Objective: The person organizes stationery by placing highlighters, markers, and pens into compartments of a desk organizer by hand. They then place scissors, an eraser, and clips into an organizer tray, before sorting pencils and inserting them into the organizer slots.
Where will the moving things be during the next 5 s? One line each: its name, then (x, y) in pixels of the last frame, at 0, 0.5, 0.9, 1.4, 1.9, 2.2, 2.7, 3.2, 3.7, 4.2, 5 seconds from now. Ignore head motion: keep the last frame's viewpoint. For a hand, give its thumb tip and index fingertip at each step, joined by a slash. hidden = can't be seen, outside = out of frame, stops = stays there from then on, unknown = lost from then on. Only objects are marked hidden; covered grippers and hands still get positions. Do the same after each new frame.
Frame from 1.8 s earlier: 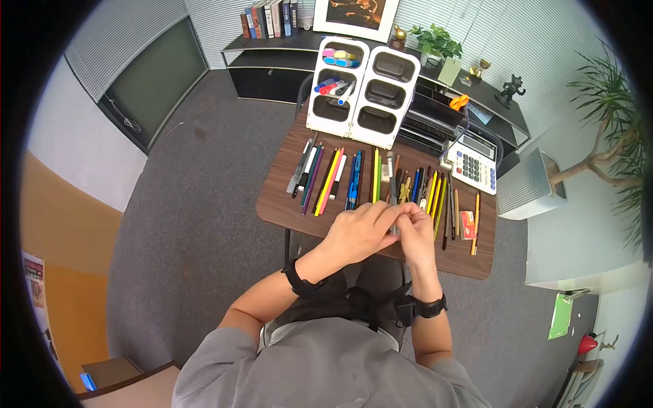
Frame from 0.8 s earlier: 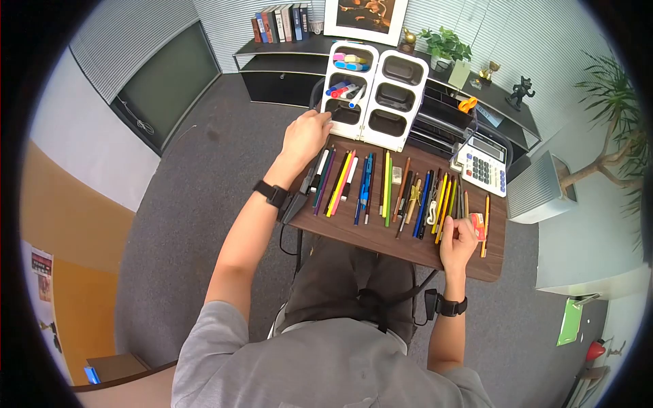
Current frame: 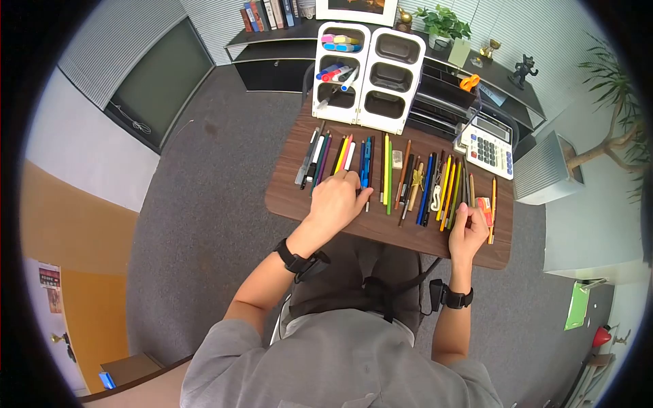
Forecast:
blue pen: (366, 162) (371, 161) (373, 158) (339, 125) (334, 98) stops
translucent gray pen: (307, 156) (307, 156) (307, 156) (307, 156) (307, 156) (307, 156) (310, 152) (304, 149) (330, 109) stops
left hand: (368, 190)/(355, 187) (372, 187)/(357, 182) (369, 183)/(357, 180) (331, 140)/(321, 142) (331, 104)/(312, 99) (299, 137)/(288, 139) (303, 173)/(292, 176) (295, 167)/(286, 169) (331, 117)/(317, 120) (347, 131)/(325, 126) (355, 187)/(346, 188)

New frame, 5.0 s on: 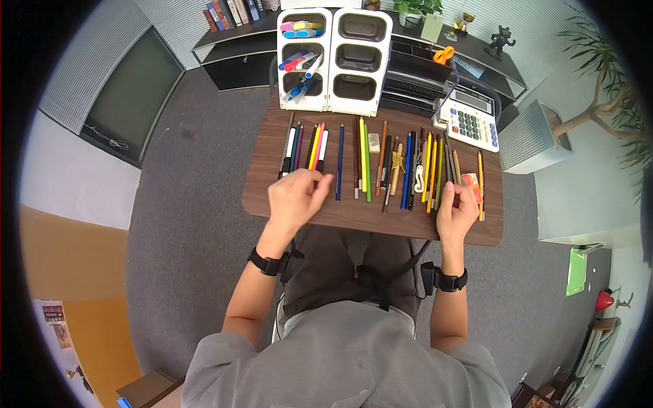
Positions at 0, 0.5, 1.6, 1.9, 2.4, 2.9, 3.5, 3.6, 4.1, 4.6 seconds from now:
black pen: (387, 159) (387, 157) (371, 170) (304, 98) (305, 86) hidden hidden hidden hidden hidden
left hand: (331, 177)/(322, 179) (384, 198)/(385, 179) (356, 205)/(363, 195) (307, 119)/(302, 106) (306, 98)/(297, 87) (305, 74)/(302, 69) (308, 82)/(306, 59) (307, 82)/(304, 60) (294, 96)/(283, 82) (285, 157)/(281, 155)

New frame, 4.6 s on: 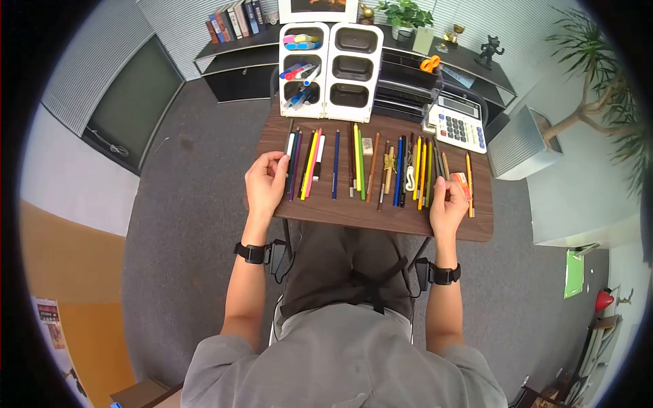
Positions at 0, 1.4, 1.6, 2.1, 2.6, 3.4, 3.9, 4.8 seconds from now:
white marker with black cap: (290, 149) (290, 149) (290, 149) (290, 149) (291, 154) (292, 155) (324, 51) (346, 46)
left hand: (285, 158)/(282, 156) (289, 162)/(286, 163) (289, 161)/(285, 163) (273, 157)/(273, 158) (288, 173)/(278, 173) (285, 173)/(275, 173) (322, 60)/(310, 57) (326, 174)/(310, 172)

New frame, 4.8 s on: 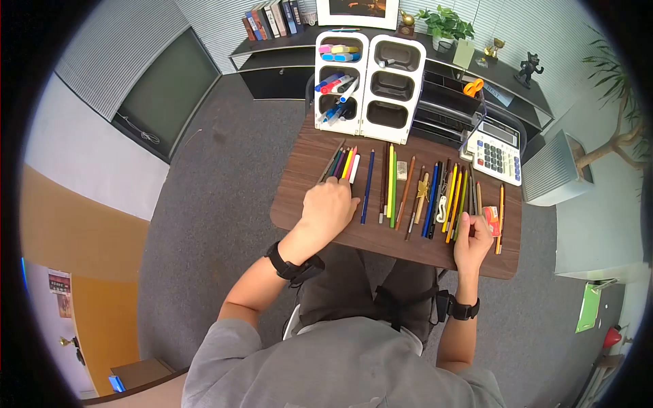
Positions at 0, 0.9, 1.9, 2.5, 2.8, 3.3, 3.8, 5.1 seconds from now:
white marker with black cap: (353, 171) (397, 62) (397, 64) (397, 64) (397, 64) (397, 64) (397, 64) hidden
tan pen: (420, 201) (420, 201) (420, 201) (422, 192) (418, 194) (405, 181) (397, 90) (391, 64)
tan pen: hidden hidden (447, 194) (447, 194) (448, 196) (445, 192) (445, 193) (441, 92)
left hand: (356, 198)/(341, 194) (392, 69)/(381, 62) (416, 211)/(405, 203) (412, 217)/(409, 213) (413, 211)/(403, 207) (396, 195)/(391, 196) (390, 105)/(384, 104) (399, 124)/(390, 104)
right hand: (464, 214)/(465, 225) (465, 214)/(465, 225) (465, 214)/(466, 222) (462, 214)/(464, 222) (450, 213)/(453, 215) (439, 209)/(447, 212) (437, 209)/(448, 214) (451, 114)/(459, 114)

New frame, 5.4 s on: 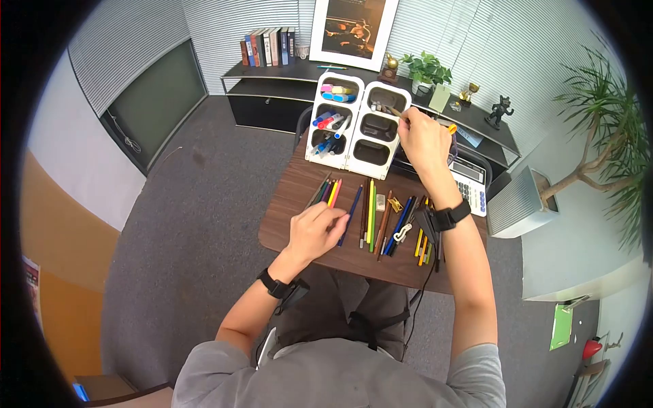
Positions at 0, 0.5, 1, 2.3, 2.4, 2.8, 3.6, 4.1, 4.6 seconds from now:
tan pen: hidden hidden hidden (429, 207) (423, 207) (399, 135) (396, 110) hidden hidden
left hand: (345, 215)/(343, 214) (333, 219)/(330, 219) (332, 220)/(330, 219) (391, 238)/(394, 225) (393, 235)/(404, 224) (396, 152)/(397, 143) (395, 121)/(398, 103) (366, 212)/(364, 205) (327, 212)/(326, 210)
right hand: (402, 121)/(408, 121) (398, 118)/(403, 106) (434, 157)/(438, 159) (443, 195)/(436, 198) (433, 194)/(425, 199) (435, 212)/(429, 218) (445, 236)/(442, 247) (451, 240)/(442, 244) (437, 238)/(439, 241)

